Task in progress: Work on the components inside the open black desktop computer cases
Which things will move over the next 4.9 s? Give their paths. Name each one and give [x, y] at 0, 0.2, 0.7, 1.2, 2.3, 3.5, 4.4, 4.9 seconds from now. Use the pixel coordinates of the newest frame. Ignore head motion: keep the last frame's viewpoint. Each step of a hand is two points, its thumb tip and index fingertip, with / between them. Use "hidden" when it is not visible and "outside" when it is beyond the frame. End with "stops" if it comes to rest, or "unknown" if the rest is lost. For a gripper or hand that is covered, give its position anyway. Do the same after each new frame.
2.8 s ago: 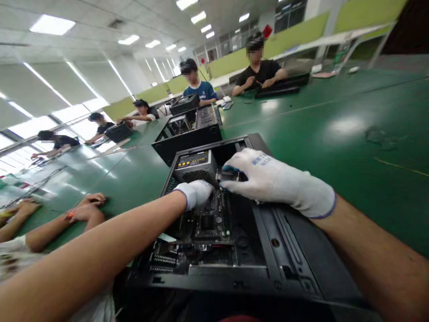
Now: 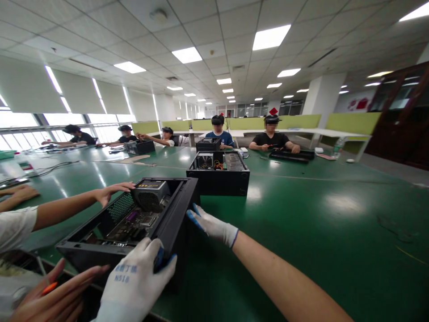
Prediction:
black computer case with dark motherboard: [137, 224] [135, 225] [113, 202] stops
black computer case with blue motherboard and red card: [219, 172] [219, 172] [219, 172] [217, 173] [239, 206] [264, 268] stops
black CPU cooler fan with white hub: hidden hidden hidden hidden [226, 193] [226, 193] [259, 232] [271, 237]
left hand: [170, 259]/[167, 260] [162, 256]/[160, 252] [220, 246]/[222, 242] [127, 226]/[147, 214] [216, 217]/[210, 204] outside outside outside
right hand: [187, 212]/[192, 203] [199, 222]/[208, 210] [229, 196]/[236, 182] [227, 179]/[231, 171] [262, 228]/[266, 225] unknown

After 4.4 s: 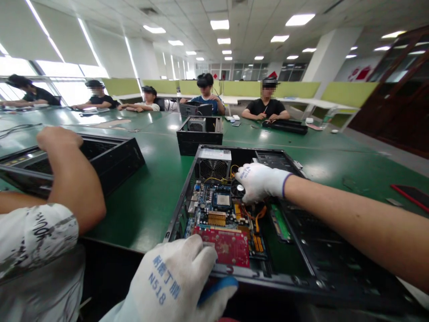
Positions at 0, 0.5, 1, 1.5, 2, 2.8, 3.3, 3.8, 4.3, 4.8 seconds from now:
black CPU cooler fan with white hub: [240, 189] [250, 193] [255, 194] stops
left hand: [226, 279]/[209, 267] [224, 278]/[209, 265] [215, 218]/[218, 215] [231, 199]/[228, 193] [224, 206]/[225, 195] [221, 205]/[222, 197] [222, 205]/[222, 198] [223, 206]/[223, 198] stops
right hand: [246, 199]/[243, 185] [256, 203]/[253, 191] [259, 183]/[259, 173] [276, 175]/[270, 171] [278, 183]/[269, 176] stops

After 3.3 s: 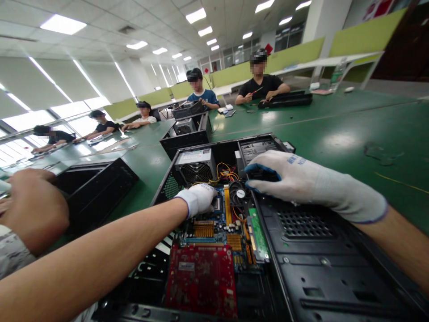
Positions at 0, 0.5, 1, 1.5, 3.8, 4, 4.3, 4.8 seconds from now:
black computer case with blue motherboard and red card: [231, 228] [231, 228] [231, 228] [231, 228] [98, 213] [88, 213] [73, 198] [73, 198]
left hand: [211, 211]/[213, 202] [212, 212]/[213, 203] [212, 212]/[213, 203] [213, 214]/[214, 201] [125, 233]/[131, 222] [123, 207]/[126, 204] [159, 188]/[157, 184] [171, 204]/[170, 198]
right hand: [249, 184]/[247, 175] [249, 184]/[247, 174] [249, 183]/[247, 171] [249, 184]/[248, 173] [139, 197]/[156, 171] [151, 210]/[166, 184] [184, 204]/[198, 184] [194, 163]/[204, 146]

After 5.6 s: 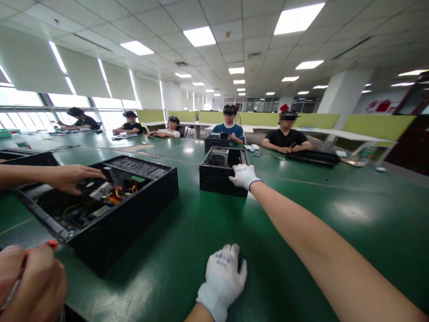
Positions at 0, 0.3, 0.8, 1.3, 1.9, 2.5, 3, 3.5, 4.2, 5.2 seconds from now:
black computer case with yellow-labelled power supply: [225, 170] [231, 181] [256, 221] [282, 258] [309, 314] outside stops
black CPU cooler fan with blue hub: hidden hidden [248, 210] [248, 210] [248, 210] [267, 272] [266, 261] [302, 248] [305, 239] [306, 244]
left hand: [243, 260]/[237, 247] [244, 259]/[238, 246] [252, 268]/[246, 246] [265, 304]/[249, 275] outside outside outside outside outside [264, 277]/[267, 258]
right hand: [231, 177]/[234, 171] [235, 189]/[242, 182] [272, 250]/[283, 242] outside/[336, 321] outside [300, 309]/[296, 282] [284, 295]/[279, 285] [314, 273]/[308, 264] [302, 245]/[303, 240] [322, 258]/[312, 242]

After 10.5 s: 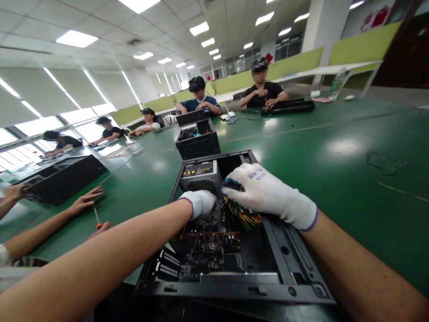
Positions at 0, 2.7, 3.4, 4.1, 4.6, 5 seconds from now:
black computer case with yellow-labelled power supply: [228, 233] [122, 219] [85, 210] [68, 205] stops
black computer case with turquoise fan: [198, 140] [198, 140] [198, 140] [198, 140] [195, 141] [199, 157]
left hand: [208, 218]/[214, 206] [159, 233]/[152, 230] [125, 200]/[116, 205] [205, 208]/[202, 208] [207, 211]/[206, 209] [200, 205]/[198, 206]

